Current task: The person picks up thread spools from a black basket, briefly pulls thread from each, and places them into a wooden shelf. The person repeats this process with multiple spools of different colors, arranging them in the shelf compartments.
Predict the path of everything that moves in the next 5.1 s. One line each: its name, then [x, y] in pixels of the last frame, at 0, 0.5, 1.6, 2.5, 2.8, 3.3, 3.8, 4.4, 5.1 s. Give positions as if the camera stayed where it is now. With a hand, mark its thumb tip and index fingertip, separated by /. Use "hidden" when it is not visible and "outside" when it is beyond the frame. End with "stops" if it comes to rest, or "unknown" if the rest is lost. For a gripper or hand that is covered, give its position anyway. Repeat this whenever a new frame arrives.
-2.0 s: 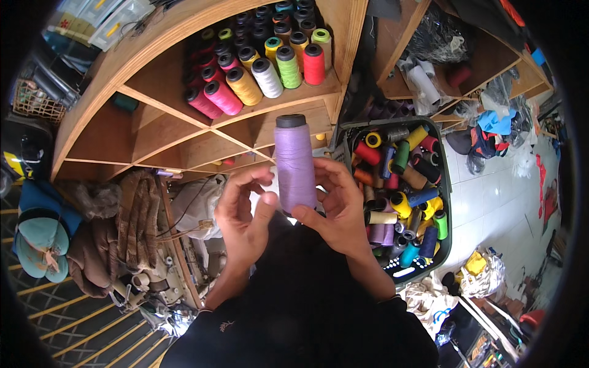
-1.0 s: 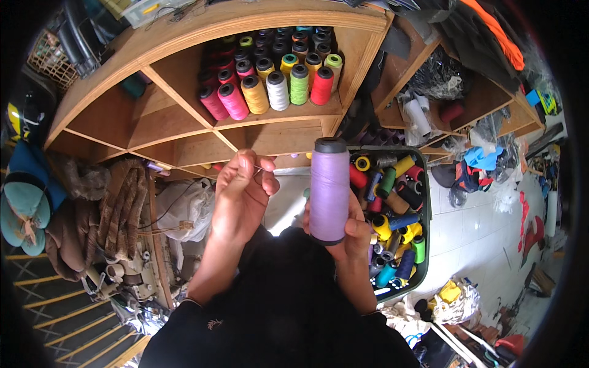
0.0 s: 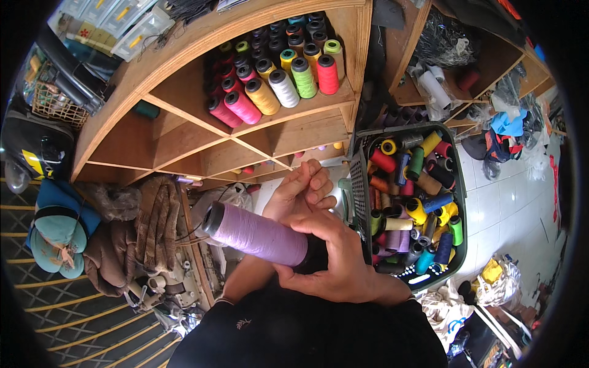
lavender thread spool: [258, 236] [318, 176] [314, 158] [255, 176] [236, 195] [207, 191] [160, 162] [142, 122] [141, 144]
left hand: [298, 163]/[311, 173] [285, 182]/[301, 173] [315, 201]/[305, 179] [284, 191]/[274, 164] [264, 207]/[252, 181] [233, 204]/[224, 185] [187, 170]/[175, 159] [156, 123]/[154, 121] [165, 140]/[158, 139]
right hand: [280, 265]/[295, 220] [317, 216]/[356, 188] [310, 197]/[340, 168] [276, 214]/[295, 179] [263, 225]/[270, 183] [234, 220]/[239, 179] [188, 175]/[186, 153] [165, 125]/[162, 111] [168, 99]/[164, 86]

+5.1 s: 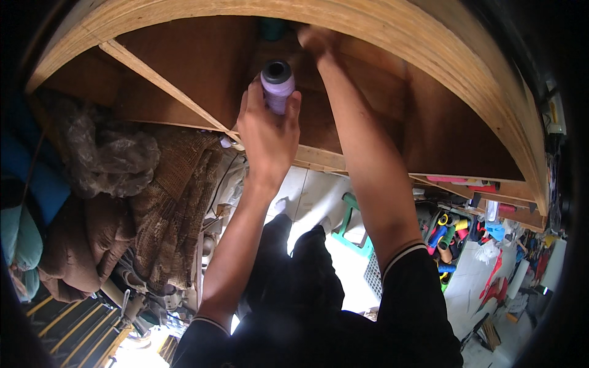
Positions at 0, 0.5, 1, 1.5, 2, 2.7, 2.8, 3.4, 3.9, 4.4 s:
lavender thread spool: [277, 86] [265, 93] [265, 66] [257, 50] stops
left hand: [293, 98]/[275, 84] [284, 103]/[260, 90] [278, 76]/[258, 67] [281, 88]/[251, 82] [284, 94]/[256, 89] [278, 114]/[266, 121] [279, 117]/[268, 124] [278, 119]/[267, 124] [276, 118]/[267, 119] [389, 253]/[400, 260]
right hand: [295, 26]/[304, 6] [261, 54]/[280, 33] [287, 93]/[289, 64] [262, 71]/[268, 53] [262, 67]/[273, 47] [270, 51]/[310, 26] [280, 29]/[319, 19] [278, 12]/[295, 11] [295, 10]/[294, 11] [332, 182]/[312, 184]

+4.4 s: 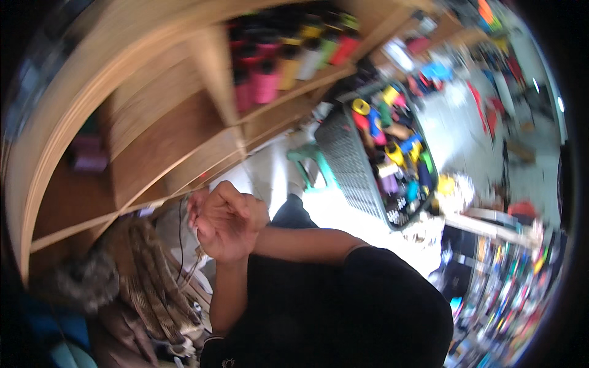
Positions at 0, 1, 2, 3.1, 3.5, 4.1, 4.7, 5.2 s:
blue thread spool: [411, 143] [411, 143] [419, 141] [396, 115] [373, 117] [352, 128] [316, 163] [195, 171]
left hand: [184, 228]/[241, 213] [264, 178]/[287, 185] [281, 185]/[275, 189] [395, 128]/[394, 123] [382, 134]/[371, 124] [355, 140]/[352, 130] [335, 184]/[308, 162] [216, 209]/[181, 195]
right hand: [203, 180]/[193, 194] [369, 158]/[363, 162] [417, 141]/[419, 143] [411, 144]/[414, 128] [402, 134]/[398, 139] [392, 157]/[397, 146] [328, 188]/[325, 152] [201, 195]/[195, 170]

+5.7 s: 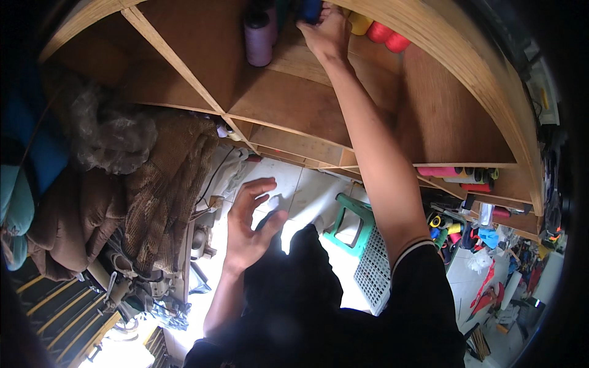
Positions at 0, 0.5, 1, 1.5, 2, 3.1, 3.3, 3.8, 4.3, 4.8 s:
left hand: [286, 214]/[273, 187] [275, 215]/[267, 194] [273, 213]/[264, 196] [251, 202]/[246, 191] [313, 32]/[302, 25] [307, 10]/[307, 22] [306, 11]/[296, 18] [351, 20]/[344, 14] [353, 22]/[348, 12] [332, 23]/[330, 11]

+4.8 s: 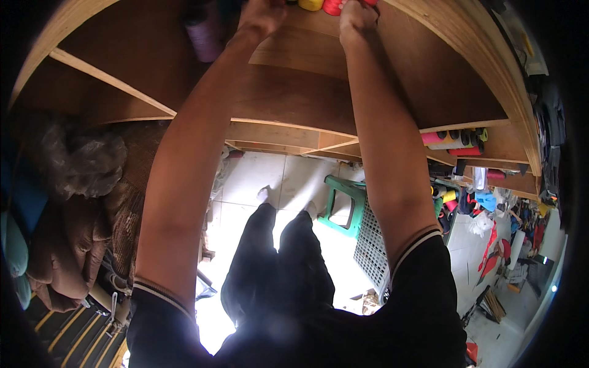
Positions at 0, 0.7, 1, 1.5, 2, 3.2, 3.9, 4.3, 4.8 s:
cream thread spool: hidden hidden hidden [408, 249] [408, 249] hidden [402, 222] [425, 237] [428, 234]
left hand: [284, 4]/outside [265, 13]/[261, 2] [282, 22]/[276, 12] [295, 212]/[301, 203] [244, 223]/[240, 219] [269, 222]/[264, 218] [282, 225]/[278, 222] [427, 253]/[434, 230] [421, 243]/[417, 232]

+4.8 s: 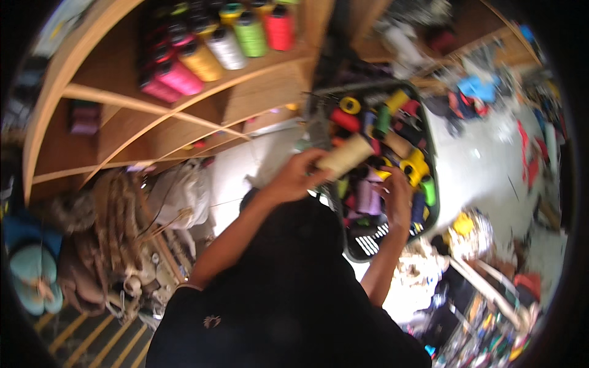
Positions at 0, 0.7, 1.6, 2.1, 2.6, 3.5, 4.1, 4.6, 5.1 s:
cream thread spool: [344, 157] [297, 119] [159, 126] [126, 140] [117, 140] [112, 209] [88, 175] [84, 171] [87, 170]
left hand: [332, 173]/[330, 162] [285, 153]/[280, 127] [136, 165]/[161, 142] [128, 180]/[129, 155] [102, 172]/[119, 154] [106, 222]/[100, 208] [94, 195]/[80, 181] [86, 192]/[79, 178] [74, 192]/[87, 174]
right hand: [390, 173]/[383, 170] [294, 158]/[298, 155] [213, 149]/[216, 127] [142, 152]/[145, 148] [120, 182]/[124, 146] [100, 188]/[111, 185] [89, 199]/[91, 196] [97, 193]/[102, 191] [90, 191]/[96, 195]

